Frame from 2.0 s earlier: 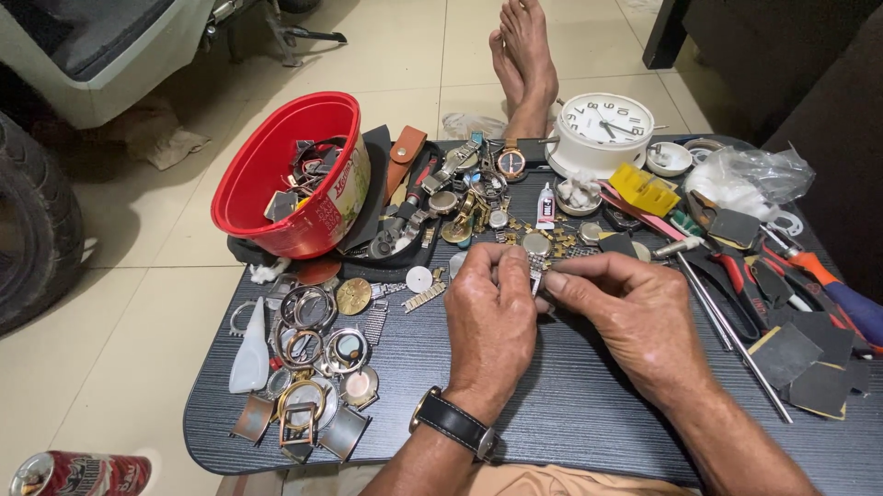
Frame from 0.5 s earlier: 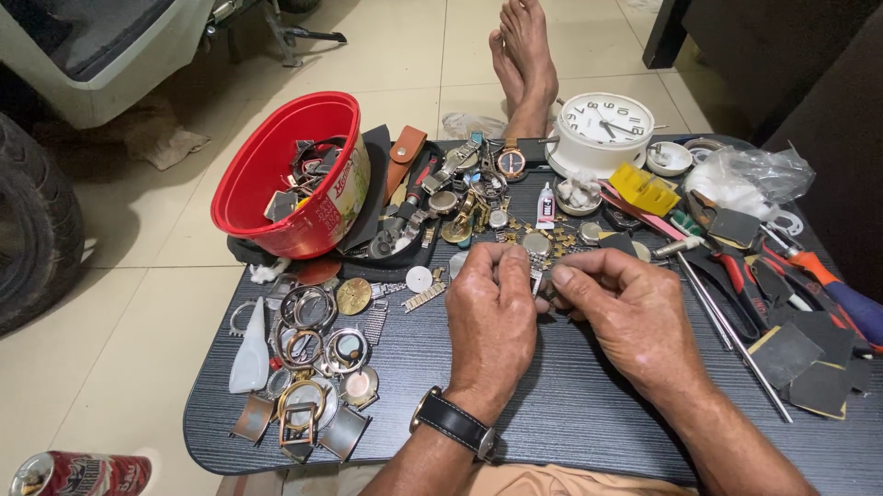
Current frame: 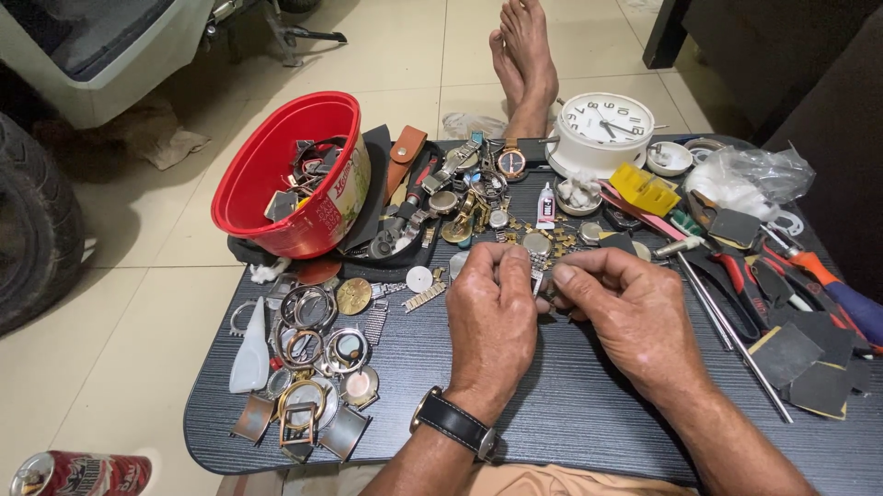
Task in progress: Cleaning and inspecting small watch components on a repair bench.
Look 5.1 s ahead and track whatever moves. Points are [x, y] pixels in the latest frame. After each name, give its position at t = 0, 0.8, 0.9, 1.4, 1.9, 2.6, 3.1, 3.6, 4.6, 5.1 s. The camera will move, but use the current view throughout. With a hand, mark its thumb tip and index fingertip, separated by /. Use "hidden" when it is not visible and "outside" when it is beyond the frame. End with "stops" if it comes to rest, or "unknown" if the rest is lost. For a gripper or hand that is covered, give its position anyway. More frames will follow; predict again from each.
silver metal link watch band: [537, 280] [540, 281] [541, 281] [540, 279] [557, 286] [564, 284] [568, 294] [566, 298] [575, 290] [573, 293]
small hammer with thin steel handle: [731, 332] [731, 332] [731, 332] [731, 332] [731, 332] [731, 332] [684, 262] [748, 353] [616, 281] [611, 282]
left hand: [510, 254]/[530, 263] [519, 254]/[536, 268] [516, 256]/[536, 268] [517, 258]/[539, 275] [537, 267]/[555, 281] [565, 291]/[569, 288] [574, 302]/[569, 303] stops
right hand: [558, 271]/[558, 264] [559, 273]/[556, 270] [560, 274]/[553, 272] [556, 279]/[547, 271] [565, 282]/[556, 256] [589, 278]/[587, 267] [687, 286]/[713, 290] [707, 283]/[717, 305] [625, 303]/[624, 291] [622, 308]/[617, 292]

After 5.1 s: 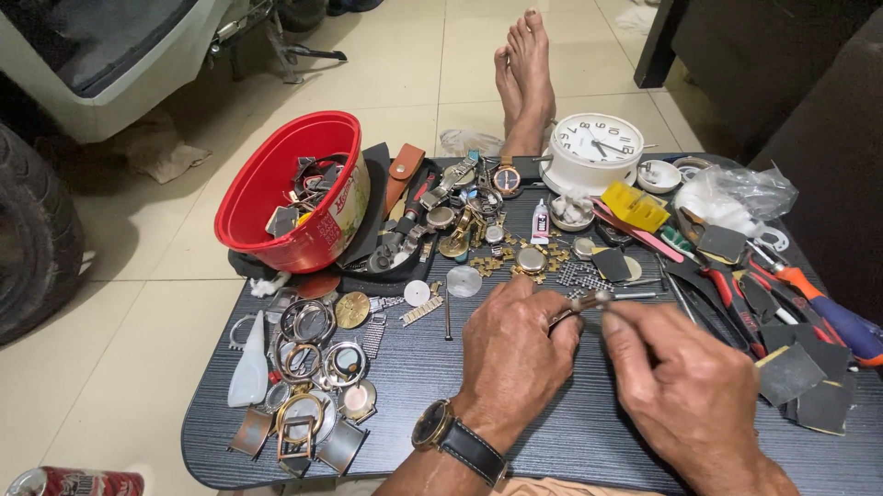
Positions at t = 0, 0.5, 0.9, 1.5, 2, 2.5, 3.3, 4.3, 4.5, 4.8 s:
silver metal link watch band: [570, 309] [566, 304] [563, 301] [558, 295] stops
small hammer with thin steel handle: [607, 299] [711, 350] [765, 360] [728, 347] stops
left hand: [569, 322]/[568, 320] [558, 291]/[561, 274] [547, 283]/[550, 258] [541, 291]/[552, 261] [542, 293]/[536, 251] [537, 290]/[536, 255] [535, 287]/[537, 262] [530, 286]/[530, 259] [533, 286]/[531, 258] [538, 292]/[529, 258]
right hand: [617, 324]/[613, 309] [637, 327]/[634, 319] [611, 308]/[610, 300] [582, 293]/[589, 296] [576, 297]/[567, 280] stops

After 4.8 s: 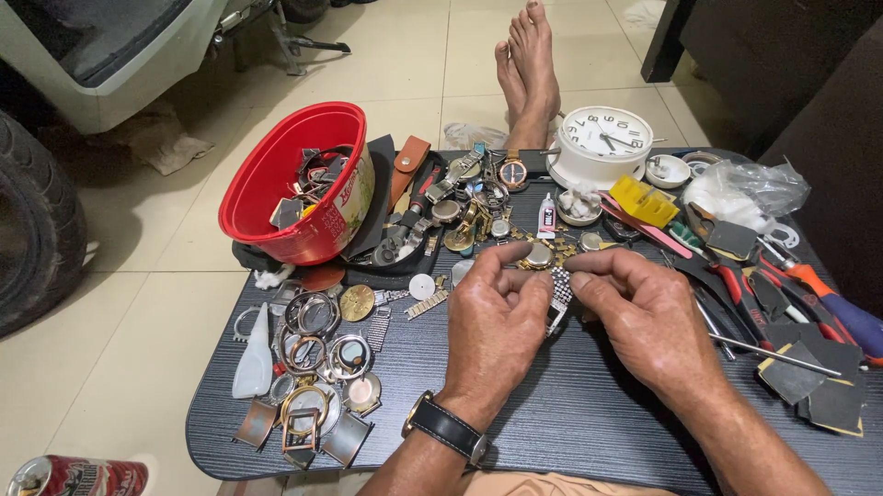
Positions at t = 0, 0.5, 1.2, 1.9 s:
right hand: [580, 288]/[568, 273] [579, 290]/[565, 276] [580, 297]/[550, 280] [579, 291]/[583, 267]

